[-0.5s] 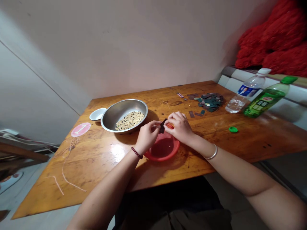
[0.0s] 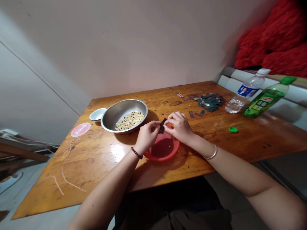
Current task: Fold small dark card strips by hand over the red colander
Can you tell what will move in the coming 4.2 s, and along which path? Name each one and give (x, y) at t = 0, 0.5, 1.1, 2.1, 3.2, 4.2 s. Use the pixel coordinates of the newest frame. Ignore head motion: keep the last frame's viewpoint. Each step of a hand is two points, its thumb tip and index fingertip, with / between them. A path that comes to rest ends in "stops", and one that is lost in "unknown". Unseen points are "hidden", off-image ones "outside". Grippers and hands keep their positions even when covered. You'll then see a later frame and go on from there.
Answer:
left hand: (159, 127)/(163, 124) (159, 127)/(163, 124) (160, 126)/(162, 123) (163, 126)/(163, 124) (166, 128)/(163, 122) (166, 126)/(158, 120)
right hand: (165, 125)/(165, 125) (165, 124)/(166, 122) (164, 124)/(165, 118) (162, 125)/(165, 119) (164, 125)/(163, 121) (165, 129)/(163, 126)

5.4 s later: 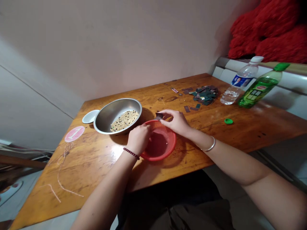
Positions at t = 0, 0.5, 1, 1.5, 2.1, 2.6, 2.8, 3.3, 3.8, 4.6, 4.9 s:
left hand: (152, 131)/(151, 133) (151, 131)/(151, 134) (152, 120)/(151, 118) (154, 122)/(156, 121) (157, 122)/(156, 117) (157, 122)/(158, 121) (157, 121)/(157, 122) (156, 122)/(156, 122) stops
right hand: (161, 121)/(157, 114) (161, 122)/(156, 115) (158, 124)/(156, 119) (158, 121)/(156, 119) (157, 122)/(158, 121) (157, 125)/(160, 123) stops

